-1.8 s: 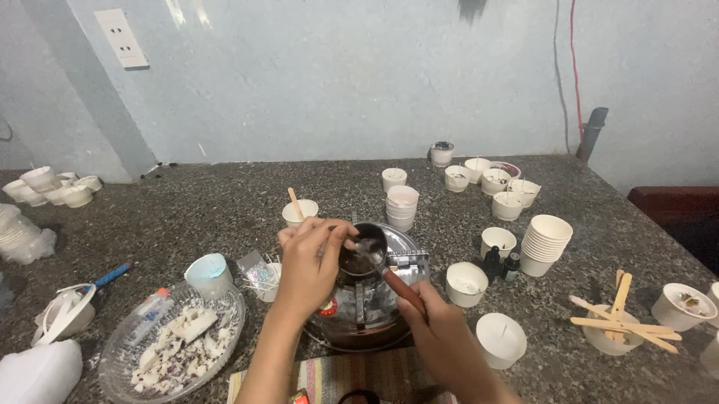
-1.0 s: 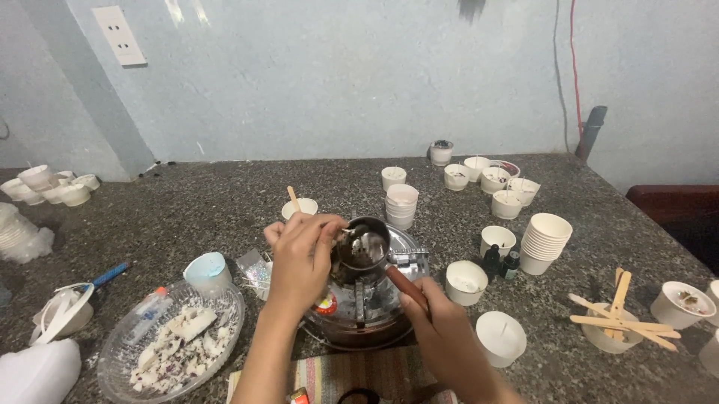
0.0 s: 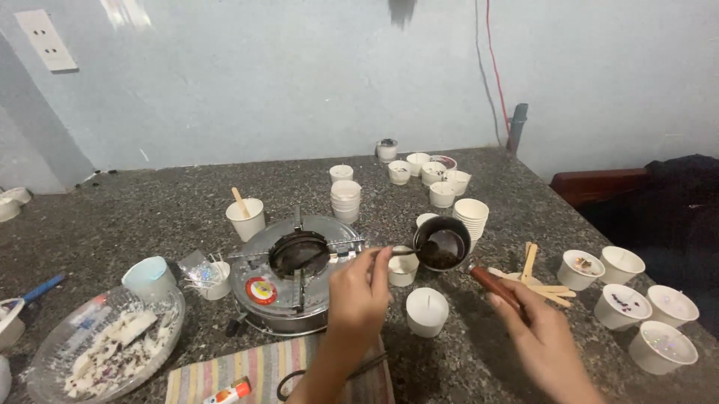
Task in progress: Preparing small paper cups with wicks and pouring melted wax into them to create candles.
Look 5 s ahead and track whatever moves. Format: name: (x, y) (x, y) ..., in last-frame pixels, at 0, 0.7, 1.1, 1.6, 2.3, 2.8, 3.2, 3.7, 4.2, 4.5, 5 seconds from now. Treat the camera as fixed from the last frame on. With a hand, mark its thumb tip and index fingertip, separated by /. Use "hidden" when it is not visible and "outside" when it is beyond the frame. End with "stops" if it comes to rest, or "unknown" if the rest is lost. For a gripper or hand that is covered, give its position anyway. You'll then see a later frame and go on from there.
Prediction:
small metal pot with wooden handle: (443, 245) (440, 255) (447, 262) (463, 265) (466, 269) (462, 268) (453, 268) (449, 268) stops
metal spoon: (409, 251) (414, 270) (414, 272) (408, 271) (395, 293) (397, 296) (402, 276) (416, 274) (417, 267) (419, 273) (423, 276)
left hand: (384, 255)/(394, 260) (383, 265)/(396, 279) (380, 266)/(393, 284) (368, 269)/(381, 282) (357, 285)/(373, 299) (375, 301)/(386, 308) (368, 283)/(382, 314) (397, 277)/(406, 292) (397, 274)/(405, 276) (403, 278)/(406, 278) (408, 282)/(415, 280)
right hand: (494, 299)/(488, 279) (494, 310)/(489, 293) (501, 317)/(494, 297) (514, 319)/(516, 301) (517, 321)/(512, 310) (514, 322)/(510, 305) (507, 323)/(503, 304) (500, 326)/(500, 302) stops

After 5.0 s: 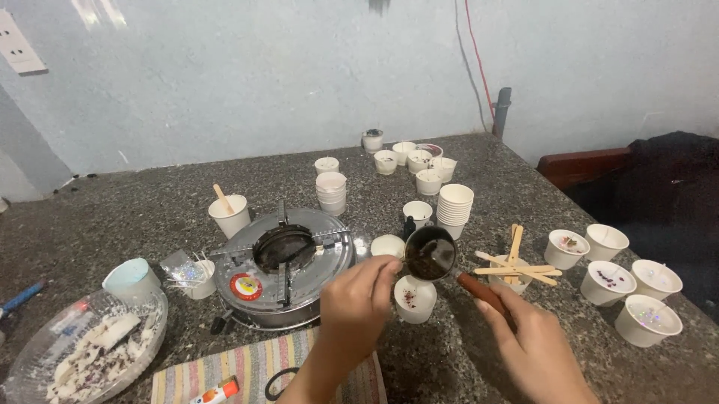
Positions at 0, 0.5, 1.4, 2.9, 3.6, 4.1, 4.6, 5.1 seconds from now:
small metal pot with wooden handle: (431, 254) (430, 254) (446, 253) (454, 249) (453, 248) (447, 231) (309, 222) (276, 238)
metal spoon: (406, 260) (398, 267) (399, 267) (394, 273) (387, 278) (354, 231) (279, 214) (257, 248)
left hand: (390, 267)/(398, 265) (373, 260)/(382, 289) (359, 260)/(373, 289) (370, 273)/(380, 282) (370, 272)/(377, 288) (306, 229)/(328, 258) (243, 196)/(237, 238) (232, 250)/(227, 265)
right hand: (485, 307)/(486, 283) (483, 308)/(488, 280) (497, 304)/(495, 287) (506, 300)/(506, 282) (505, 298)/(508, 283) (498, 273)/(490, 268) (347, 251)/(347, 262) (296, 273)/(308, 281)

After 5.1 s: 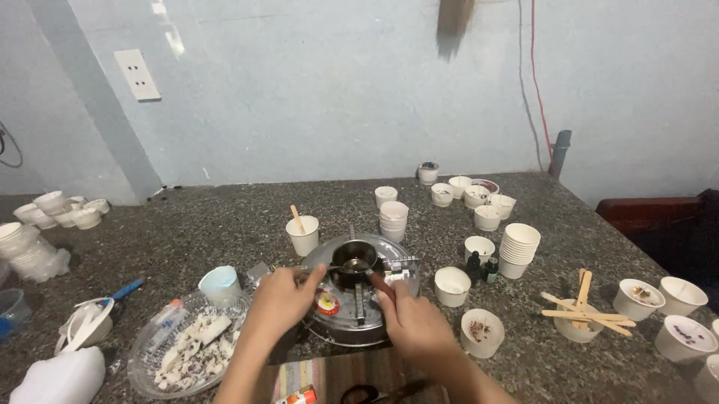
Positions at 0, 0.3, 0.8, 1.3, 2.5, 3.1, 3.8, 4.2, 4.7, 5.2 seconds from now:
left hand: (326, 268)/(314, 280) (302, 331)/(294, 345) (276, 357)/(279, 362) (276, 343)/(280, 342) (286, 303)/(265, 324) (485, 280)/(479, 292) (448, 281)/(450, 271) (455, 282)/(450, 269) (456, 282)/(452, 272) (451, 281)/(450, 278)
right hand: (380, 294)/(386, 303) (380, 306)/(392, 305) (383, 324)/(391, 311) (341, 327)/(365, 313) (480, 278)/(485, 284) (476, 258)/(480, 266) (472, 354)/(478, 296) (482, 361)/(485, 296) (470, 357)/(484, 294) (470, 352)/(489, 292)

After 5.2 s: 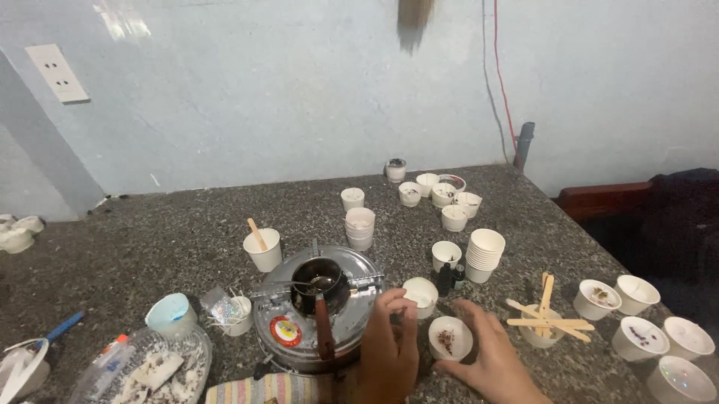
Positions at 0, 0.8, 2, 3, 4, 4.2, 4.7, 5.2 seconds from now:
small amber glass bottle: (444, 283) hidden (418, 304) (428, 303) (413, 287) (410, 283) stops
black dropper cap: (446, 268) hidden (436, 281) (439, 271) (468, 301) (464, 303) (459, 304) (446, 315)
left hand: (410, 309)/(410, 302) (404, 305)/(407, 298) (412, 300)/(428, 314) (414, 302)/(430, 314) (399, 295)/(408, 291) (396, 296)/(397, 289) (401, 309)/(397, 291) (392, 296)/(396, 290)
right hand: (434, 368)/(452, 304) (436, 270)/(442, 269) (436, 292)/(424, 268) (439, 264)/(434, 269) (464, 298)/(460, 298) (459, 299)/(456, 300) (454, 302)/(449, 299) (440, 313)/(434, 310)

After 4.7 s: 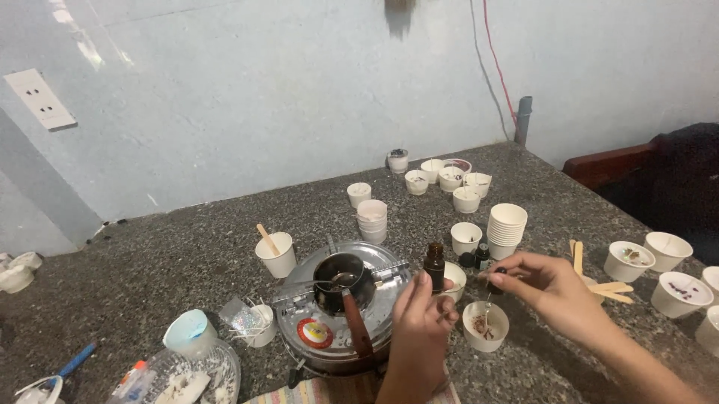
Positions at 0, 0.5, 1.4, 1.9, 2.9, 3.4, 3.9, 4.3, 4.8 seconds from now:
small amber glass bottle: (434, 268) (432, 268) (439, 269) (479, 292) (458, 277) (459, 281) (447, 291) (470, 306) (511, 270)
black dropper cap: (497, 282) (483, 294) (506, 246) (538, 220) (468, 251) (477, 264) (467, 268) (481, 280) (518, 252)
left hand: (438, 294)/(428, 277) (428, 280)/(427, 276) (434, 277)/(451, 274) (472, 287)/(477, 303) (443, 278)/(462, 274) (443, 277)/(466, 282) (462, 286)/(458, 268) (486, 308)/(496, 315) (483, 307)/(477, 311)
right hand: (492, 279)/(486, 277) (479, 293)/(471, 291) (511, 245)/(501, 239) (547, 210)/(537, 210) (522, 234)/(488, 208) (520, 229)/(493, 221) (460, 266)/(451, 253) (476, 287)/(458, 274) (504, 253)/(504, 243)

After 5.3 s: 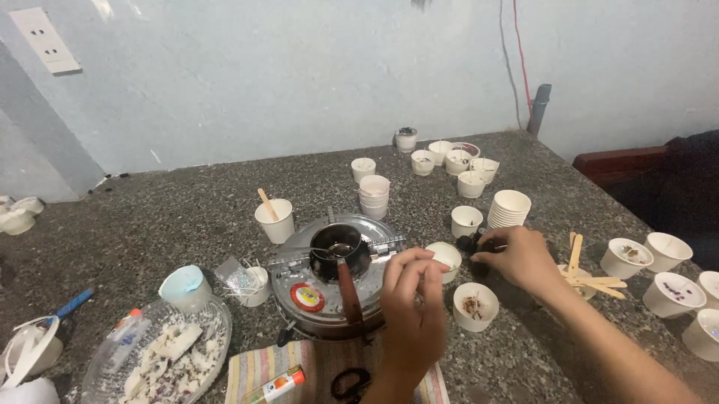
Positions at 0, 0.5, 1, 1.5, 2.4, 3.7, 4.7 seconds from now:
small metal pot with wooden handle: (338, 251) (338, 251) (338, 251) (338, 251) (334, 243) (331, 238) (329, 240)
metal spoon: (319, 249) (319, 249) (319, 249) (319, 249) (319, 249) (320, 241) (315, 235)
paper candle cup with wick: (475, 306) (475, 306) (481, 302) (496, 301) stops
left hand: (429, 268)/(447, 272) (423, 268)/(441, 265) (424, 267)/(440, 263) (465, 291)/(476, 282) (297, 210)/(293, 206) (308, 227)/(319, 232) (306, 230)/(314, 232)
right hand: (471, 260)/(476, 247) (510, 300)/(486, 262) (467, 327)/(468, 264) (497, 331)/(498, 255) (362, 285)/(381, 294) (382, 275)/(373, 269) (381, 277)/(372, 272)

